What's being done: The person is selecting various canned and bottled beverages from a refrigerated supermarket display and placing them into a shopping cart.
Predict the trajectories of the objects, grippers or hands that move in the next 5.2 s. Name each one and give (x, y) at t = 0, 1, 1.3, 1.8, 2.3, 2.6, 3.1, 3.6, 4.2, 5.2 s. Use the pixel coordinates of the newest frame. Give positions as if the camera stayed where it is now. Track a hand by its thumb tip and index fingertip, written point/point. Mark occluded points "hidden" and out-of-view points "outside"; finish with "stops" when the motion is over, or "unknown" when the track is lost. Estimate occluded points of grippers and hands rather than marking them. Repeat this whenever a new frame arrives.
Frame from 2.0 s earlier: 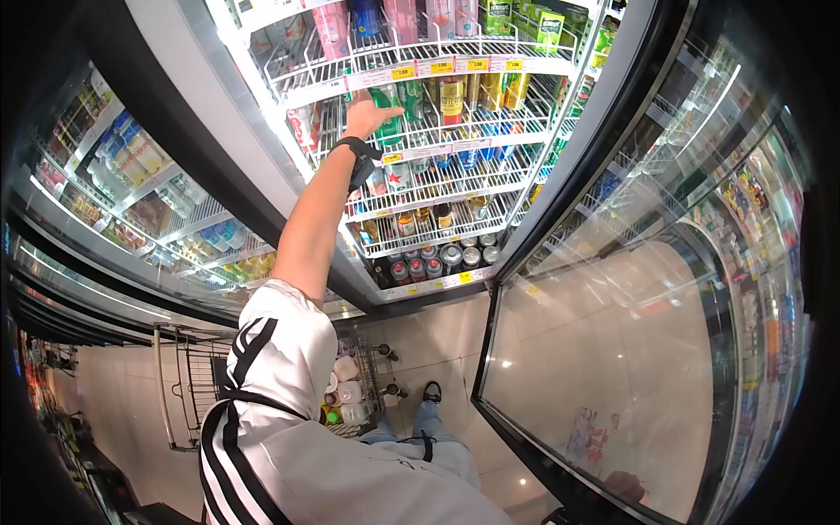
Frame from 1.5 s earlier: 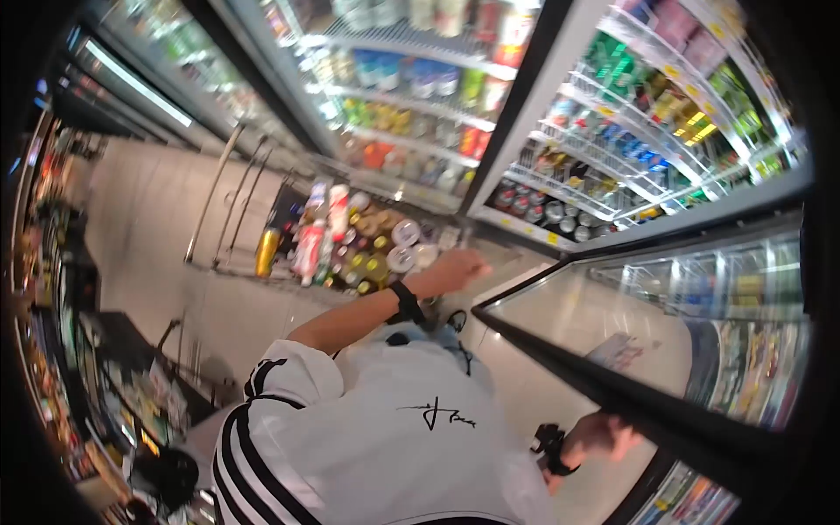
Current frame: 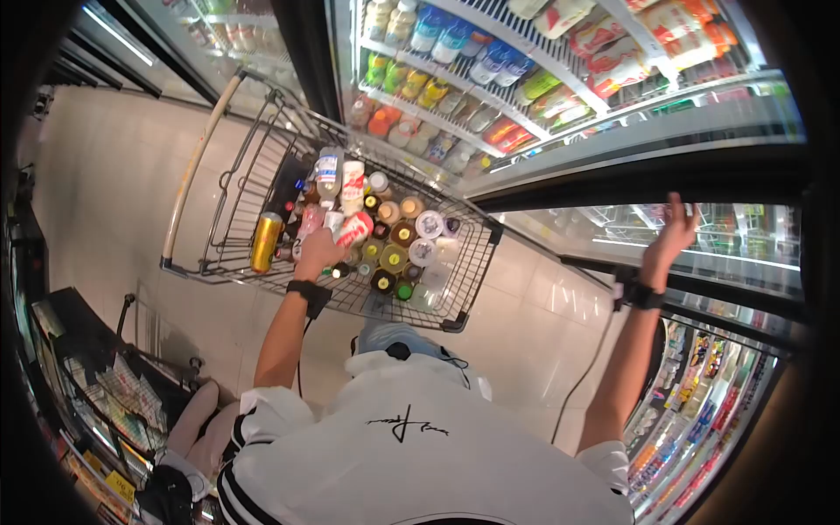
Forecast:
black-framed glass fridge door: (663, 239) (710, 208) stops
white and red peanut milk bottle: (352, 231) (647, 329) (655, 338) (669, 356) (665, 361) (672, 357) (672, 356) (663, 357) (612, 314) (389, 272)
left hand: (347, 244)/(329, 235) (630, 310)/(628, 299) (655, 314)/(649, 301) (672, 331)/(668, 321) (668, 325)/(666, 314) (676, 324)/(673, 314) (675, 330)/(672, 317) (660, 337)/(655, 315) (426, 243)/(412, 215) (408, 267)/(404, 251)
right hand: (687, 190)/(697, 188) (621, 350)/(617, 321) (636, 370)/(637, 330) (645, 379)/(643, 344) (651, 379)/(646, 351) (652, 377)/(647, 346) (642, 376)/(641, 339) (626, 373)/(627, 336) (565, 347)/(560, 304) (382, 299)/(401, 280)

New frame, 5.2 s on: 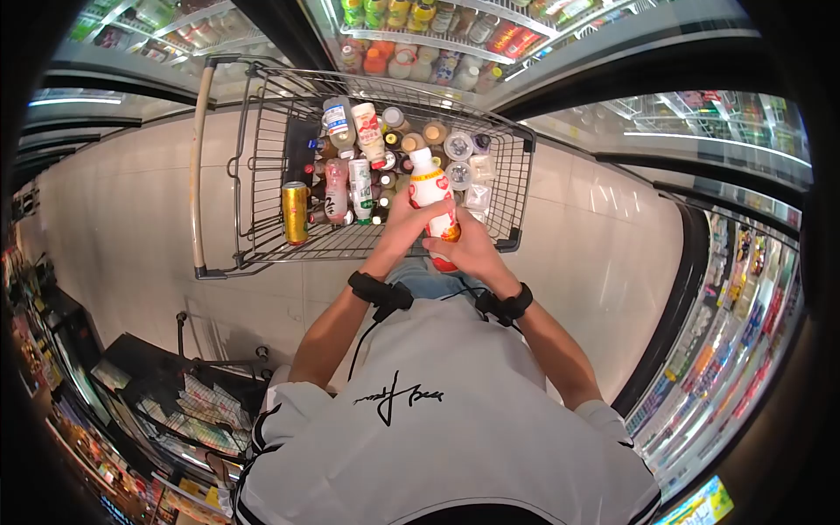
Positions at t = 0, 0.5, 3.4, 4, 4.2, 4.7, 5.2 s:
metal shopping cart: (367, 171) (367, 171) (381, 162) (372, 164) (361, 162) (356, 172) (353, 184)
white and red peanut milk bottle: (434, 210) (361, 184) (341, 192) stops
left hand: (453, 199)/(444, 185) (379, 178)/(365, 172) (319, 243)/(309, 242) (316, 247)/(305, 246) (317, 248)/(305, 248) (312, 250)/(303, 252) (311, 266)/(302, 269)
right hand: (434, 240)/(448, 215) (514, 267)/(521, 254) (504, 224)/(507, 222) (499, 222)/(505, 221) (494, 219)/(500, 219) (492, 221)/(502, 219) (492, 226)/(500, 226)

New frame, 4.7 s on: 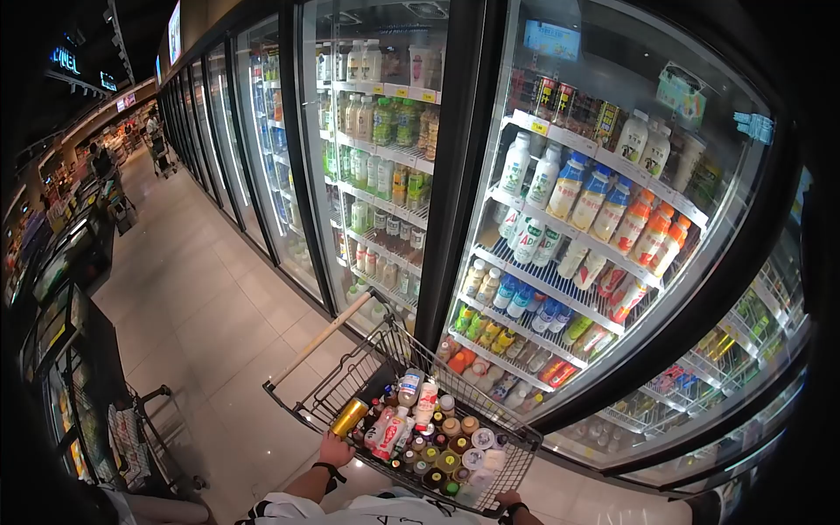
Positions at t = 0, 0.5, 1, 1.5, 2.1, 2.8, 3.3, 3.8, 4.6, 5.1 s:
metal shopping cart: (409, 423) (404, 429) (394, 431) (366, 416) (337, 392) (305, 358) (290, 335) (274, 312) (252, 279) (243, 268)
left hand: (352, 447)/(342, 445) (343, 455)/(332, 454) (333, 457)/(326, 459) (314, 437)/(308, 443) (285, 412)/(278, 409) (259, 377)/(255, 377) (243, 352)/(241, 353) (228, 326)/(227, 324) (211, 290)/(210, 289) (207, 280)/(205, 279)
right hand: (493, 494)/(502, 496) (492, 496)/(498, 499) (489, 498)/(494, 501) (463, 488)/(468, 493) (428, 468)/(434, 470) (394, 436)/(397, 437) (363, 408)/(367, 408) (331, 375)/(337, 375) (291, 335)/(295, 336) (270, 310)/(274, 310)

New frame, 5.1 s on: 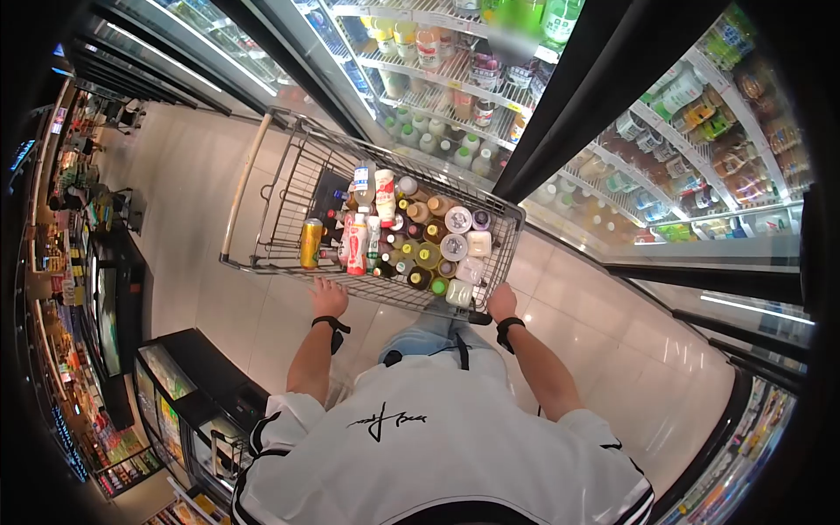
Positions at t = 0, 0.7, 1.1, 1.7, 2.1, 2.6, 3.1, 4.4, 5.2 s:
metal shopping cart: (381, 223) (342, 197) (345, 194) (361, 198) stops
black-framed glass fridge door: (689, 164) (689, 164) (689, 164) (693, 229) (723, 238) (715, 232) (718, 232) (776, 220) (796, 331)
yellow yogurt drink cup: (479, 244) (479, 244) (479, 244) (479, 244) (479, 244) (451, 222) (458, 212) (507, 209) (575, 298)
left hand: (342, 284)/(331, 279) (360, 268)/(351, 270) (355, 259)/(350, 260) (375, 254)/(366, 250) (452, 225)/(446, 207) (451, 213)/(449, 199) (459, 216)/(454, 190) (488, 188)/(516, 138) (572, 292)/(606, 258)
right hand: (491, 291)/(497, 288) (462, 269)/(469, 265) (517, 225)/(535, 216) (634, 159)/(652, 169) (644, 160)/(654, 162) (641, 157)/(649, 155) (651, 163)/(660, 161) (644, 210)/(659, 203) (641, 343)/(654, 331)

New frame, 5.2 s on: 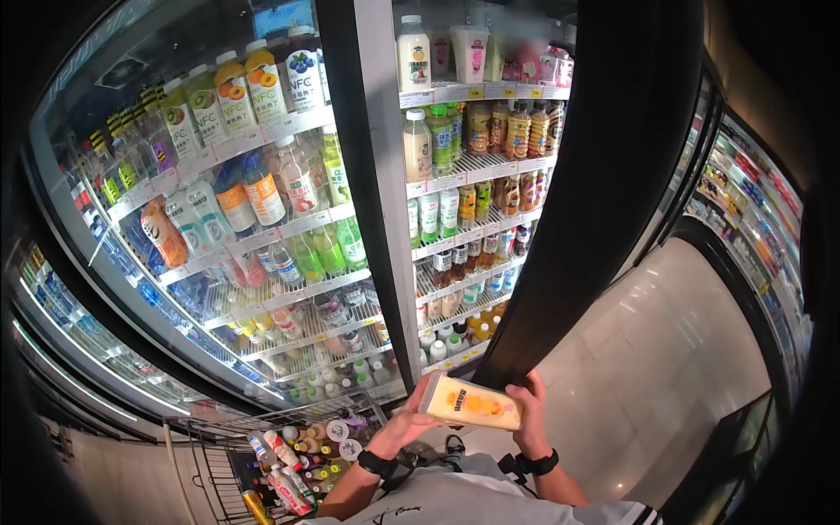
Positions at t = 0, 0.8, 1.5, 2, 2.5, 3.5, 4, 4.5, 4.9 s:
black-framed glass fridge door: (630, 184) (656, 245) (686, 244) (685, 244) (616, 284) (390, 328) (370, 313) (381, 310) (381, 310)
yellow yogurt drink cup: (474, 403) (488, 108) (467, 54) (457, 56) hidden hidden hidden hidden hidden
pink yogurt drink cup: (375, 454) (375, 454) (375, 454) (375, 454) (375, 454) (377, 458) (377, 445) (338, 437) (307, 421)
left hand: (430, 414)/(441, 372) (496, 107)/(478, 55) (467, 27)/(465, 19) (456, 29)/(454, 18) (487, 116)/(485, 103) (379, 453)/(370, 439) (384, 450)/(369, 434) (314, 438)/(310, 420) (262, 414)/(278, 383)
right hand: (510, 385)/(513, 368) (569, 407)/(571, 398) (588, 409)/(590, 409) (588, 408)/(590, 406) (583, 408)/(586, 409) (423, 319)/(425, 301) (406, 321)/(411, 297) (378, 377)/(379, 341) (340, 454)/(323, 415)

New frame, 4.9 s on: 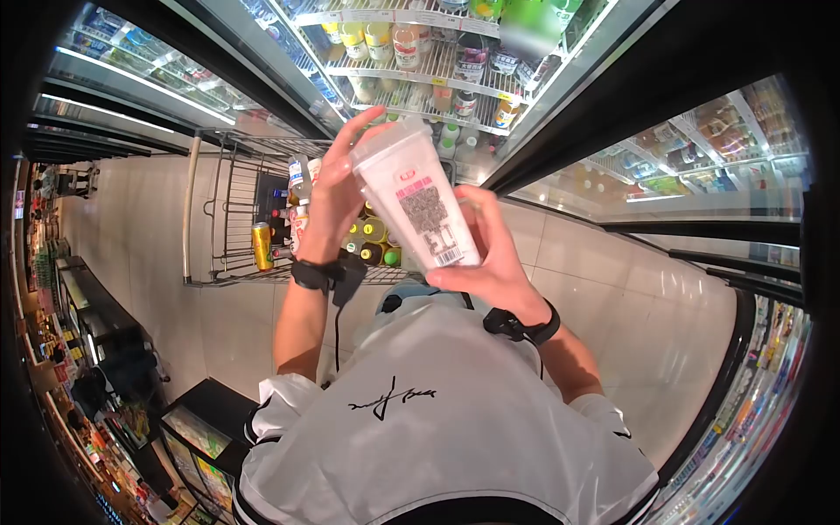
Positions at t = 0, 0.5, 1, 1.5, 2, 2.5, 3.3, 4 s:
pink yogurt drink cup: (416, 197) (439, 185) (461, 177) (465, 191) (480, 192) (478, 192) (472, 199) (490, 190)
left hand: (350, 162)/(392, 115) (418, 157)/(415, 108) (396, 144)/(424, 112) (399, 146)/(448, 119) (456, 149)/(456, 116) (456, 151)/(447, 115) (456, 143)/(436, 99) (431, 133)/(428, 94)
right hand: (441, 277)/(440, 197) (441, 261)/(492, 170) (447, 254)/(487, 182) (452, 256)/(506, 192) (460, 249)/(513, 191) (459, 251)/(514, 194) (460, 258)/(513, 177) (533, 236)/(464, 186)

